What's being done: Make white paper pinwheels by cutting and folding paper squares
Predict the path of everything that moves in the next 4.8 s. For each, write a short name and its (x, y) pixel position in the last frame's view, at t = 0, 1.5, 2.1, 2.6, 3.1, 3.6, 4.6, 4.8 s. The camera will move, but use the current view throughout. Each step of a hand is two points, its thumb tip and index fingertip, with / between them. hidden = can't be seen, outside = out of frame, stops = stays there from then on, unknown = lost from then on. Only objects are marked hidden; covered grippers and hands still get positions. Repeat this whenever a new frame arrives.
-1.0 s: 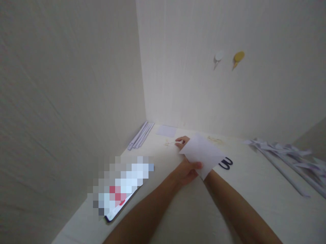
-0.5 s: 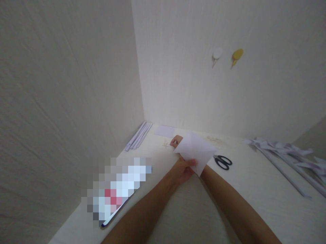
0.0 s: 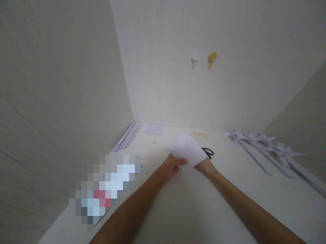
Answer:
white paper square for a pinwheel: (186, 150) (187, 166) (189, 166) (191, 173) (192, 175) (193, 177) (196, 192) (195, 190)
left hand: (189, 161)/(188, 150) (183, 161)/(180, 159) (184, 165)/(180, 162) (189, 170)/(187, 174) (193, 173)/(190, 180) (195, 177)/(192, 182) (196, 191)/(191, 191) (193, 188)/(190, 190)
right hand: (190, 147)/(188, 144) (195, 177)/(197, 183) (206, 170)/(202, 164) (203, 181)/(199, 183) (197, 174)/(198, 178) (197, 174)/(197, 178) (198, 187)/(196, 162) (198, 185)/(196, 162)

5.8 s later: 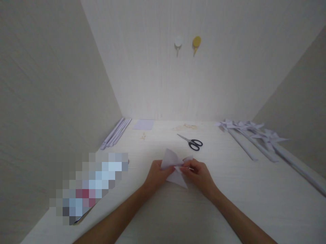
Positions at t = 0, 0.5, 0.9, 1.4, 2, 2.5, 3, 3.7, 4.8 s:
white paper square for a pinwheel: (175, 167) (177, 167) (178, 170) (179, 187) (179, 183) (173, 167) (176, 168) (177, 169) (181, 179)
left hand: (176, 167)/(174, 171) (178, 168)/(175, 174) (179, 171)/(177, 176) (180, 179)/(178, 171) (178, 182)/(175, 173) (171, 164)/(167, 159) (176, 167)/(170, 163) (179, 169)/(172, 164) (180, 179)/(177, 162)
right hand: (181, 167)/(181, 169) (181, 167)/(184, 169) (181, 168)/(186, 169) (183, 185)/(184, 151) (181, 177)/(187, 148) (181, 179)/(182, 176) (179, 169)/(180, 174) (179, 168)/(182, 167) (183, 180)/(184, 151)

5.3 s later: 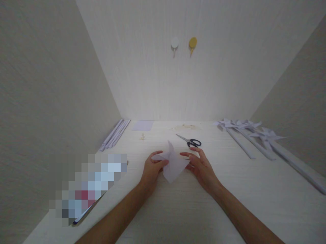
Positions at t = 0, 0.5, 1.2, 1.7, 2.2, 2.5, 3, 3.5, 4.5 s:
left hand: (169, 161)/(163, 152) (168, 159)/(164, 152) (175, 164)/(167, 155) (176, 164)/(168, 156) (176, 164)/(169, 156) (176, 164)/(169, 156) (177, 165)/(169, 155) (176, 167)/(170, 158) (176, 167)/(166, 155)
right hand: (190, 157)/(191, 149) (177, 175)/(174, 170) (177, 165)/(179, 172) (178, 164)/(180, 172) (178, 163)/(181, 172) (178, 163)/(181, 172) (178, 164)/(182, 172) (180, 166)/(185, 152) (179, 167)/(186, 153)

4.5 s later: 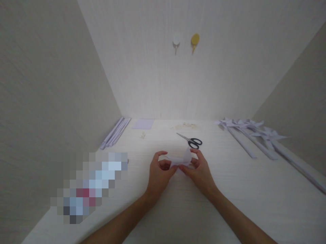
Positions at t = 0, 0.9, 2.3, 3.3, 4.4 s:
white paper square for a pinwheel: (179, 161) (156, 146) (176, 127) (178, 126) (179, 129)
small wooden toothpick: hidden (193, 155) (183, 130) stops
left hand: (177, 166)/(167, 153) (155, 150)/(148, 147) (179, 130)/(171, 126) (177, 131)/(174, 128) (177, 132)/(175, 130)
right hand: (180, 165)/(187, 152) (194, 156)/(195, 156) (189, 131)/(188, 132) (187, 137)/(185, 142) (192, 135)/(189, 138)

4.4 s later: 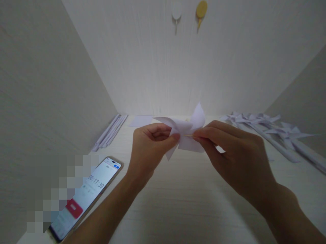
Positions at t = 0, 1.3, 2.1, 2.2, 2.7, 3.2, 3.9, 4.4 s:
left hand: (180, 135)/(177, 133) (182, 135)/(183, 131) (183, 134)/(181, 132) (181, 133)/(180, 130) (183, 134)/(183, 131) (182, 134)/(180, 130) (181, 133)/(179, 129) (179, 132)/(177, 129)
right hand: (201, 139)/(197, 143) (196, 138)/(193, 144) (190, 140)/(191, 143) (193, 140)/(190, 140) (194, 139)/(193, 144) (194, 141)/(195, 148) (192, 140)/(197, 149) (194, 140)/(186, 141)

